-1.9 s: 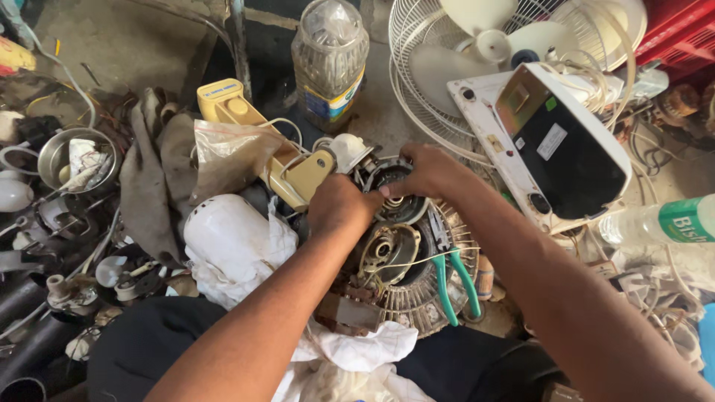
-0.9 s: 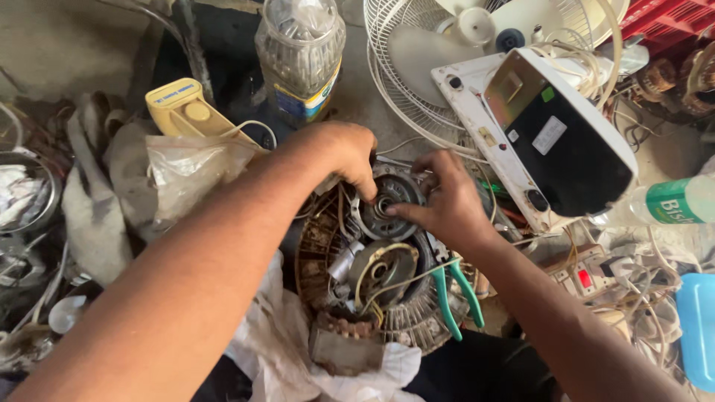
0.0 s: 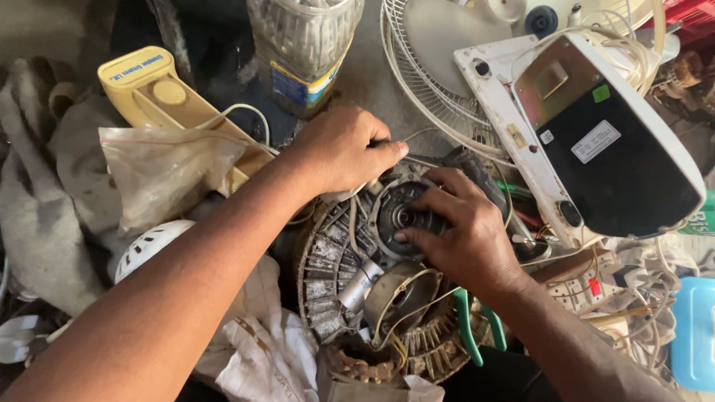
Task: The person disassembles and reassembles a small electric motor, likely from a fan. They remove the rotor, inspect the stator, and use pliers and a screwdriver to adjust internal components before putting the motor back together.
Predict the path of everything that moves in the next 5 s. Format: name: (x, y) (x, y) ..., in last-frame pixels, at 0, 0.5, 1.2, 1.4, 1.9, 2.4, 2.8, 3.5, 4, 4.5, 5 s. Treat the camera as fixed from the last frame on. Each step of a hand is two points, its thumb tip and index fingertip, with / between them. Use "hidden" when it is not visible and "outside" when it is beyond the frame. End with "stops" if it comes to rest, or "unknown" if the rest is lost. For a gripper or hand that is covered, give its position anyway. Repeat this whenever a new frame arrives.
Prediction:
dark grey motor end housing: (407, 218) (402, 205) (396, 200) (396, 199) (400, 203) (398, 199) (396, 192) (408, 207) stops
brass-coloured motor end cover: (401, 299) (401, 299) (401, 299) (401, 299) (401, 299) (401, 299) (401, 299) (401, 299) (401, 299) (385, 265) (380, 276)
small motor stator with windings: (366, 377) (366, 377) (366, 377) (366, 377) (366, 377) (366, 377) (366, 377) (369, 349) outside outside outside
left hand: (403, 150)/(376, 167) (383, 197)/(391, 159) (373, 201)/(384, 171) (375, 195)/(377, 167) (389, 180)/(376, 168) (389, 179)/(384, 161) (409, 181)/(393, 138) (349, 336)/(358, 282) (355, 352)/(356, 313) (365, 248)/(336, 221) (342, 262)/(334, 233)
right hand: (402, 240)/(418, 205) (398, 229)/(428, 183) (395, 230)/(408, 160) (401, 224)/(426, 165) (400, 230)/(408, 196) (404, 226)/(404, 202) (522, 273)/(555, 226) outside (414, 368)/(429, 324) (306, 356)/(401, 297) outside/(392, 318)

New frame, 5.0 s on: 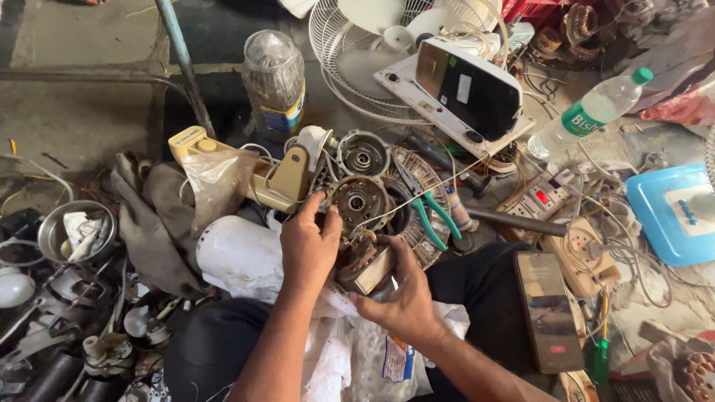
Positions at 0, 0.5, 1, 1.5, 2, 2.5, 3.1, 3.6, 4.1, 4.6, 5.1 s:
dark grey motor end housing: (363, 156) (363, 156) (363, 156) (363, 156) (363, 156) (363, 156) (364, 168) (365, 191) (370, 205) (373, 198) (373, 198)
brass-coloured motor end cover: (359, 203) (353, 208) (353, 208) (355, 207) (353, 206) (323, 226) (341, 215) (343, 235) (349, 250) (349, 240) (349, 240)
small motor stator with windings: (366, 266) (363, 267) (365, 267) (375, 299) stops
left hand: (335, 209)/(326, 194) (354, 242)/(338, 250) (347, 247)/(340, 242) (348, 230)/(337, 239) (342, 209)/(333, 178) (297, 227)/(294, 206) (327, 221)/(308, 209) (330, 247)/(312, 234) (325, 260)/(300, 237) (358, 194)/(334, 151) (357, 208)/(340, 159)
right hand: (355, 299)/(381, 238) (354, 302)/(379, 236) (383, 231)/(378, 204) (468, 156)/(459, 160) (475, 218)/(485, 191) (388, 196)/(384, 168) (367, 198)/(381, 179) (372, 225)/(380, 205) (381, 252)/(383, 221) (386, 259)/(387, 221) (411, 242)/(405, 216)

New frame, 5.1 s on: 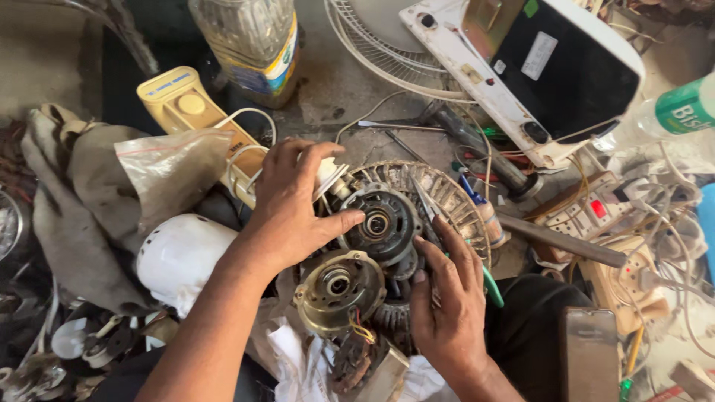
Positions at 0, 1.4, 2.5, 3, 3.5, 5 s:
dark grey motor end housing: (380, 223) (375, 223) (341, 197) (356, 208) (378, 224) (365, 230)
black smartphone: (591, 356) (591, 356) (577, 369) outside hidden hidden
left hand: (357, 219)/(338, 150) (354, 186)/(339, 144) (324, 185)/(317, 150) unknown
right hand: (424, 274)/(421, 241) (382, 243)/(381, 196) outside/(634, 364) outside (648, 337)/(689, 317) (398, 222)/(355, 214)

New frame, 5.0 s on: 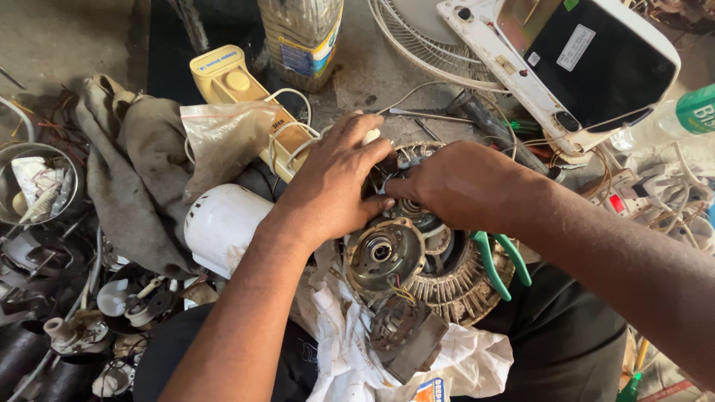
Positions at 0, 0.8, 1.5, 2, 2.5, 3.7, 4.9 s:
dark grey motor end housing: (407, 201) (408, 200) (413, 194) (406, 196) (407, 199) (410, 184) (417, 195)
green-handled long-nose pliers: (494, 250) (494, 250) (494, 250) (494, 250) (494, 250) (512, 236) (495, 225)
small oil bottle with blue nozzle: (513, 204) (513, 204) (513, 204) (500, 194) (482, 137) (490, 135) (490, 135)
left hand: (387, 208)/(389, 149) (389, 207)/(391, 152) (393, 182)/(383, 156) (389, 178)/(376, 156) (390, 182)/(377, 159) (365, 166)/(355, 141) (400, 149)/(396, 134)
right hand: (431, 200)/(389, 192) (432, 197)/(395, 188) (588, 223)/(595, 204) (483, 216)/(496, 187) (465, 157)/(475, 123) (494, 263)/(516, 237) (552, 268)/(521, 238)

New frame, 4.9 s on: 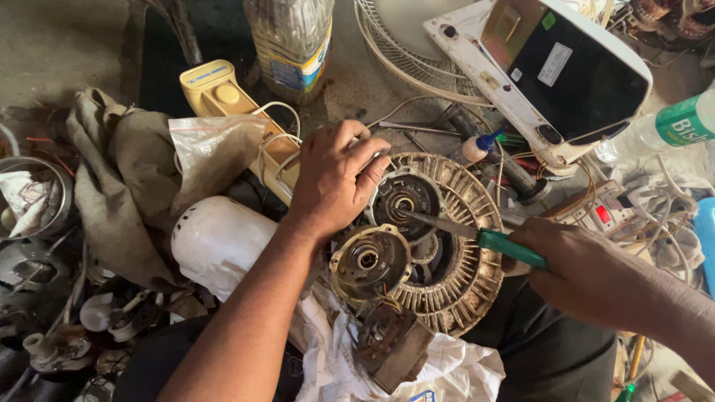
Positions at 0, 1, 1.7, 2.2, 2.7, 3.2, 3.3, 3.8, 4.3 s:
brass-coloured motor end cover: (370, 264) (370, 264) (370, 264) (370, 264) (363, 272) (363, 292) (363, 290) (365, 283) (368, 269)
green-handled long-nose pliers: (483, 236) (485, 236) (527, 244) (492, 322) stops
left hand: (388, 161)/(384, 146) (394, 174)/(391, 165) (394, 176)/(390, 165) (389, 190)/(381, 177) (367, 262)/(347, 252) (357, 261)/(359, 260) (357, 259)/(359, 257) (356, 237)/(358, 236) (368, 228)/(369, 224)
right hand: (540, 278)/(510, 248) (528, 269)/(501, 251) (549, 290)/(525, 251) (438, 243)/(449, 205) (400, 228)/(414, 197) (403, 216)/(417, 199) (402, 218)/(417, 199) (404, 225)/(418, 196) (405, 224)/(417, 194)

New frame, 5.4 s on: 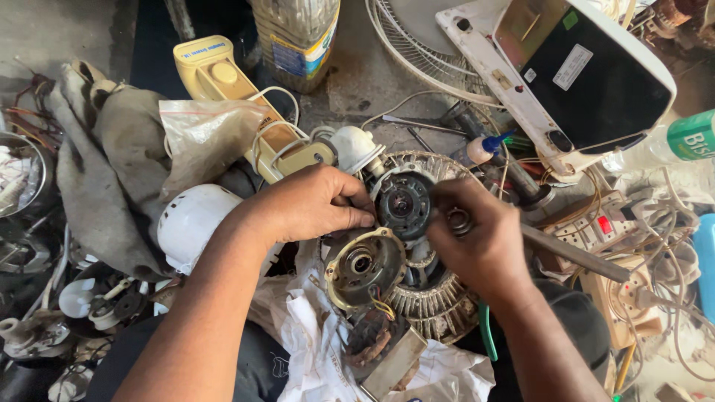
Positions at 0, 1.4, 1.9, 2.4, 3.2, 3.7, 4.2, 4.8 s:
metal bushing with spring retainer: (457, 220) (406, 203) (403, 203) (405, 202) (405, 203) (405, 202) (482, 206) (409, 179)
left hand: (369, 224)/(370, 216) (374, 222)/(374, 215) (376, 222)/(374, 218) (374, 223)/(374, 216) (378, 222)/(375, 216) (376, 222)/(376, 215) (364, 163)/(360, 157) (402, 206)/(406, 155)
right hand: (441, 220)/(439, 200) (424, 224)/(414, 202) (427, 218)/(423, 195) (422, 223)/(411, 200) (408, 223)/(413, 188) (408, 223)/(413, 182) (495, 218)/(510, 177) (452, 197)/(472, 130)

